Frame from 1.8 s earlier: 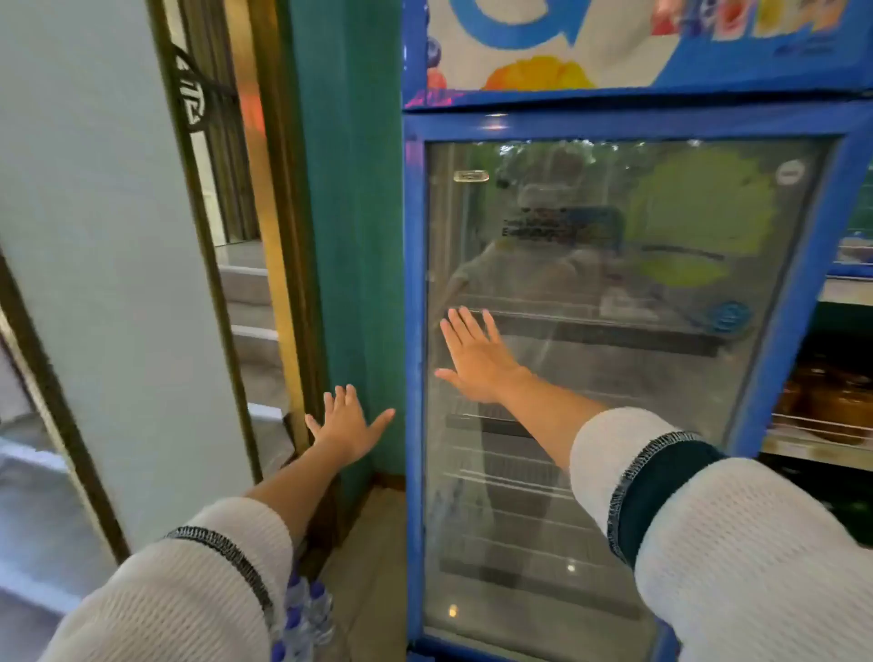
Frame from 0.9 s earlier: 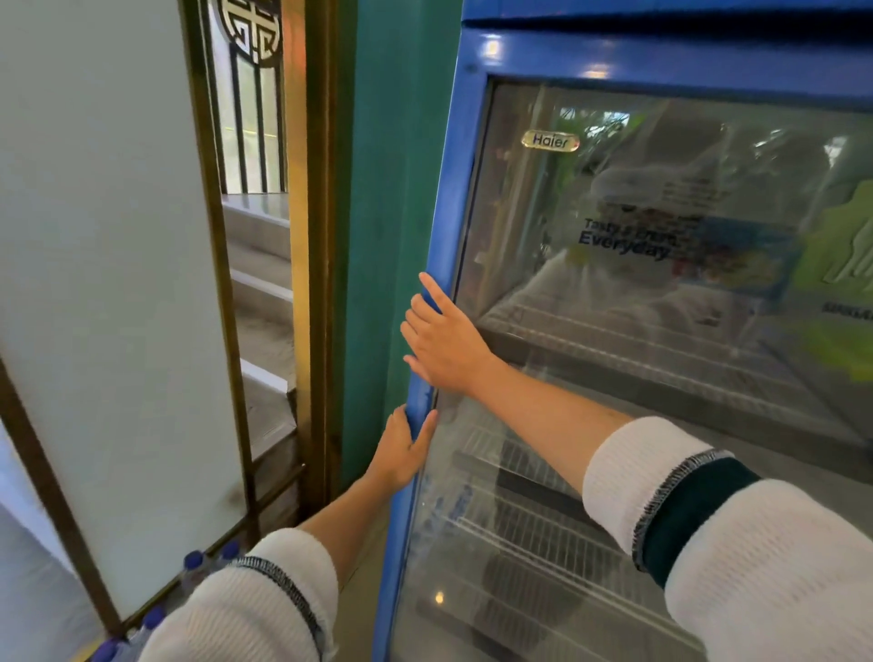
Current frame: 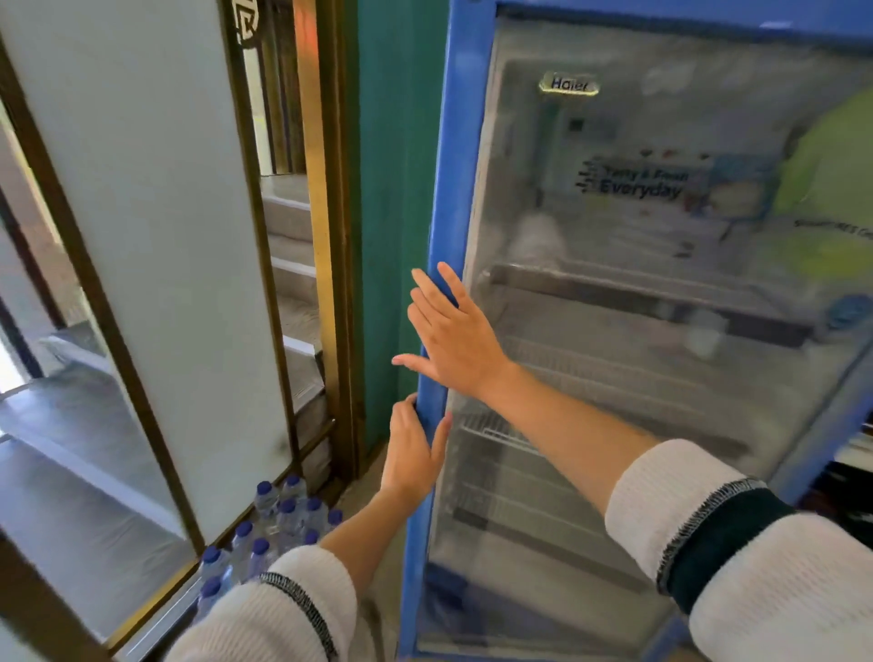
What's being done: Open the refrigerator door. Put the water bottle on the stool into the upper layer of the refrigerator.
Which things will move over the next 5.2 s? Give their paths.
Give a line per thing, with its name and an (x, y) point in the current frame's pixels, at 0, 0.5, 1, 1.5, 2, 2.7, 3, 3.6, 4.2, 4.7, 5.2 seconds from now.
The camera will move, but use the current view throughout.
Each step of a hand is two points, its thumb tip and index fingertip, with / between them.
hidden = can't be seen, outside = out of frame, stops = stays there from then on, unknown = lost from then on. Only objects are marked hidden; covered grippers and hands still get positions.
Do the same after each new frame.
blue-framed glass refrigerator door: (628, 382) (646, 437) (681, 493) outside outside outside outside outside hidden hidden hidden
left hand: (449, 415)/(426, 399) (469, 571)/(425, 493) outside outside unknown
right hand: (397, 357)/(431, 312) (432, 438)/(432, 410) outside/(555, 630) unknown

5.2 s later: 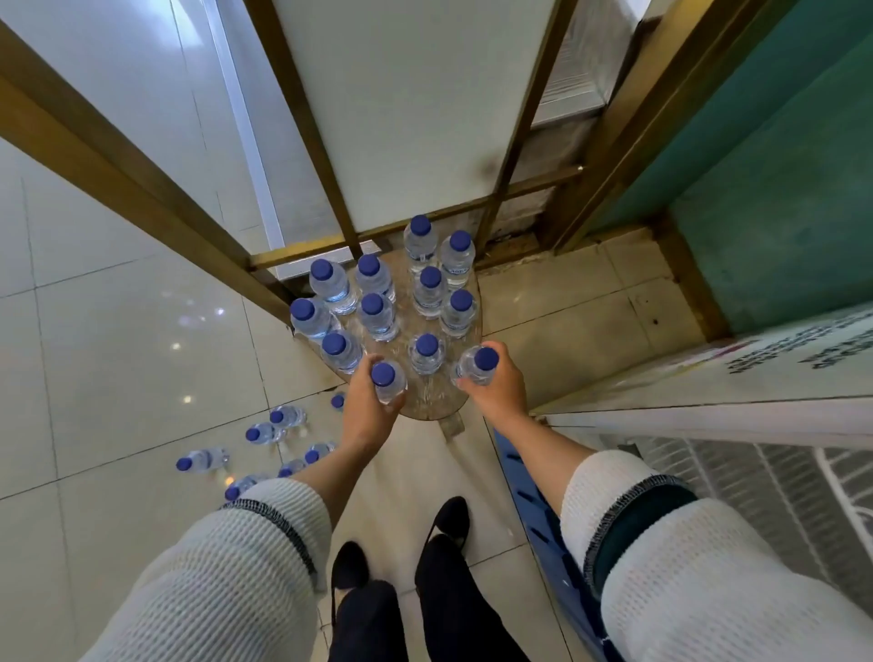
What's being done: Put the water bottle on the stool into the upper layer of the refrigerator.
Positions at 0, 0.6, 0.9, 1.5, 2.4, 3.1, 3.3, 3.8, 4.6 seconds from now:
small water bottle with blue cap: (389, 382) (377, 393) (410, 334) hidden hidden hidden hidden hidden hidden
small water bottle with blue cap: (476, 366) (523, 407) (662, 412) hidden hidden hidden hidden hidden hidden
left hand: (410, 391)/(390, 360) (395, 418)/(365, 360) (428, 397)/(385, 279) unknown
right hand: (455, 380)/(476, 351) (497, 434)/(545, 403) (685, 482)/(783, 442) unknown

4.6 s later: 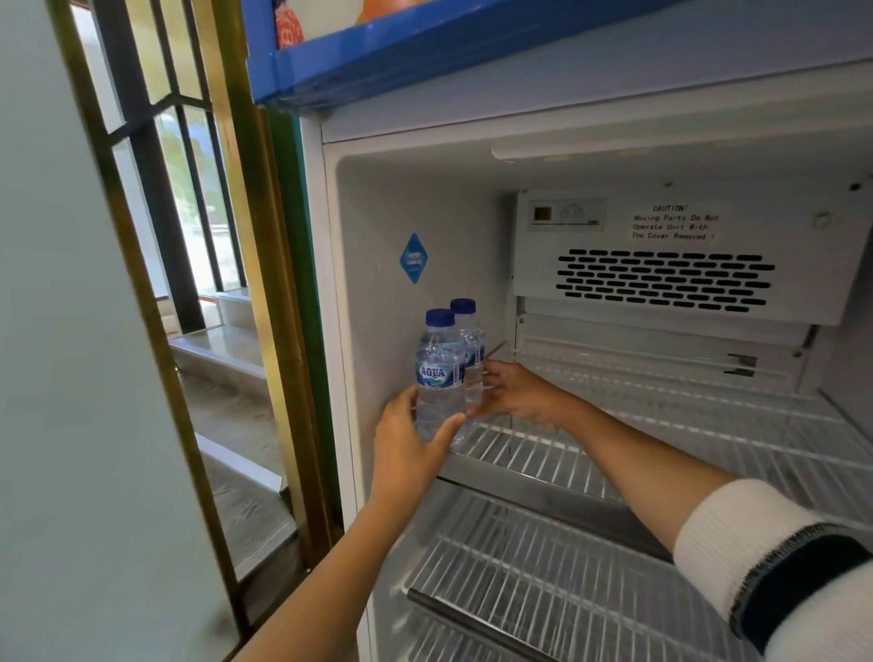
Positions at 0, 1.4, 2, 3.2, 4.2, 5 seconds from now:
small water bottle with blue cap: hidden outside outside outside (109, 557) (410, 383)
small water bottle with blue cap: outside outside outside outside (232, 528) (505, 369)
left hand: (467, 411)/(430, 388) outside outside outside (132, 537)/(82, 512) (438, 364)/(397, 317)
right hand: (467, 420)/(460, 376) outside/(196, 659) outside outside (214, 520)/(266, 481) (485, 355)/(519, 322)

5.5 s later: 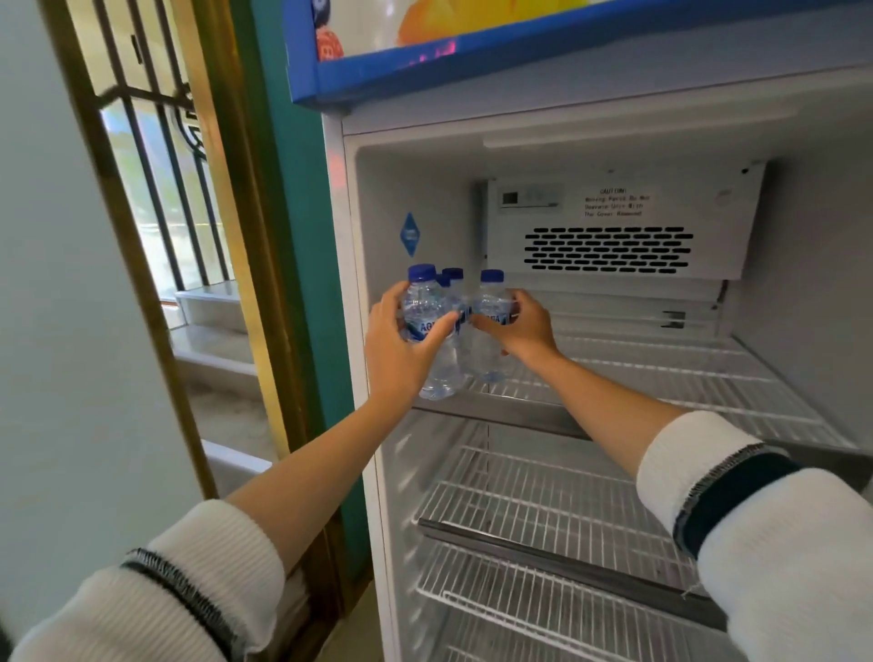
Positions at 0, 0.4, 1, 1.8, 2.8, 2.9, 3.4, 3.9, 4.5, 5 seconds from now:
small water bottle with blue cap: (430, 332) (430, 331) (475, 320) (485, 333) (477, 331) stops
left hand: (455, 310)/(414, 280) (452, 313)/(411, 284) (499, 307)/(458, 279) (472, 367)/(436, 330) (450, 449)/(422, 379) (436, 462)/(412, 394) (212, 660)/(189, 577) outside outside outside
right hand: (471, 313)/(495, 296) (478, 370)/(494, 324) (507, 386)/(542, 337) (510, 359)/(519, 336) (452, 371)/(513, 338) (450, 375)/(502, 334) (296, 599)/(307, 532) outside outside outside

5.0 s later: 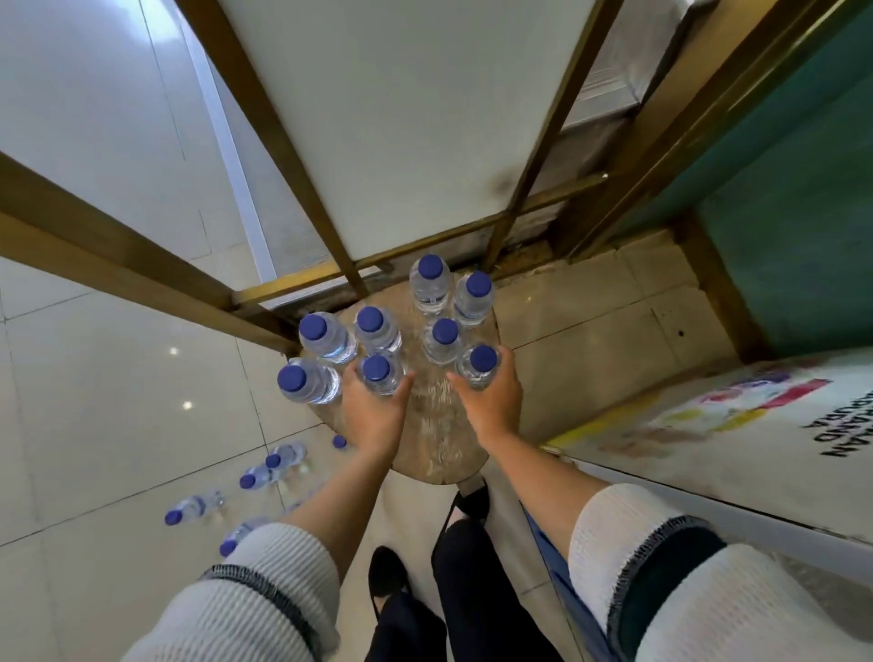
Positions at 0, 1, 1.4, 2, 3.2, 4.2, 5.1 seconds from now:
small water bottle with blue cap: (382, 375) (389, 462) hidden hidden hidden hidden hidden
small water bottle with blue cap: (477, 366) (652, 523) hidden hidden hidden hidden hidden
left hand: (413, 367)/(372, 356) (422, 473)/(347, 394) unknown
right hand: (446, 374)/(485, 350) (631, 497)/(678, 462) unknown

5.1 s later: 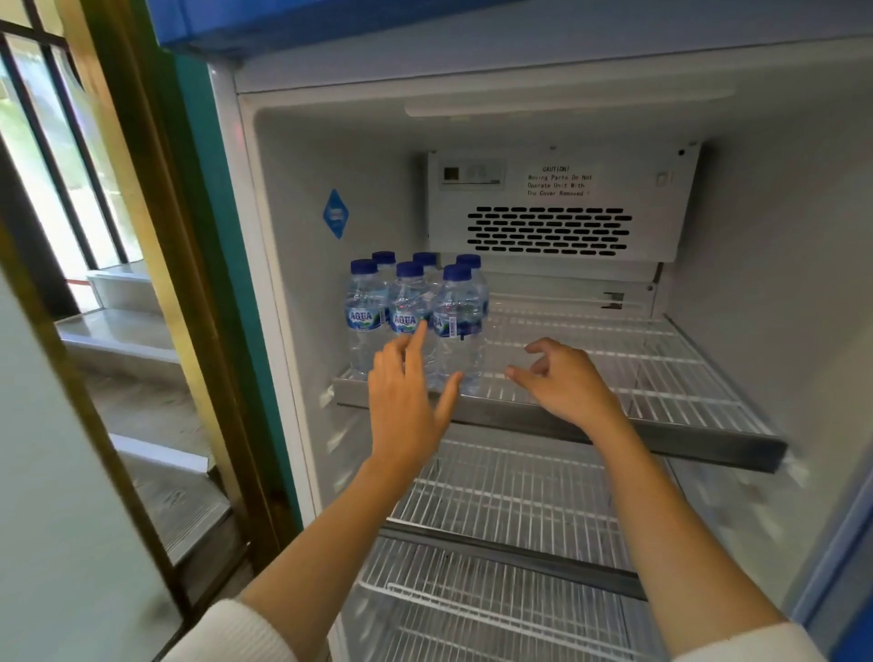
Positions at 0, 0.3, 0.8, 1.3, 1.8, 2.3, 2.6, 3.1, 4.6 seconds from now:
left hand: (457, 369)/(418, 325) (435, 440)/(414, 378) (435, 446)/(415, 380) (433, 448)/(415, 380) (418, 460)/(402, 380) outside/(148, 587) outside outside outside
right hand: (504, 367)/(524, 347) (436, 360)/(480, 338) (439, 362)/(481, 336) (447, 367)/(476, 331) (450, 377)/(489, 332) (245, 596)/(255, 518) outside/(157, 647) outside outside

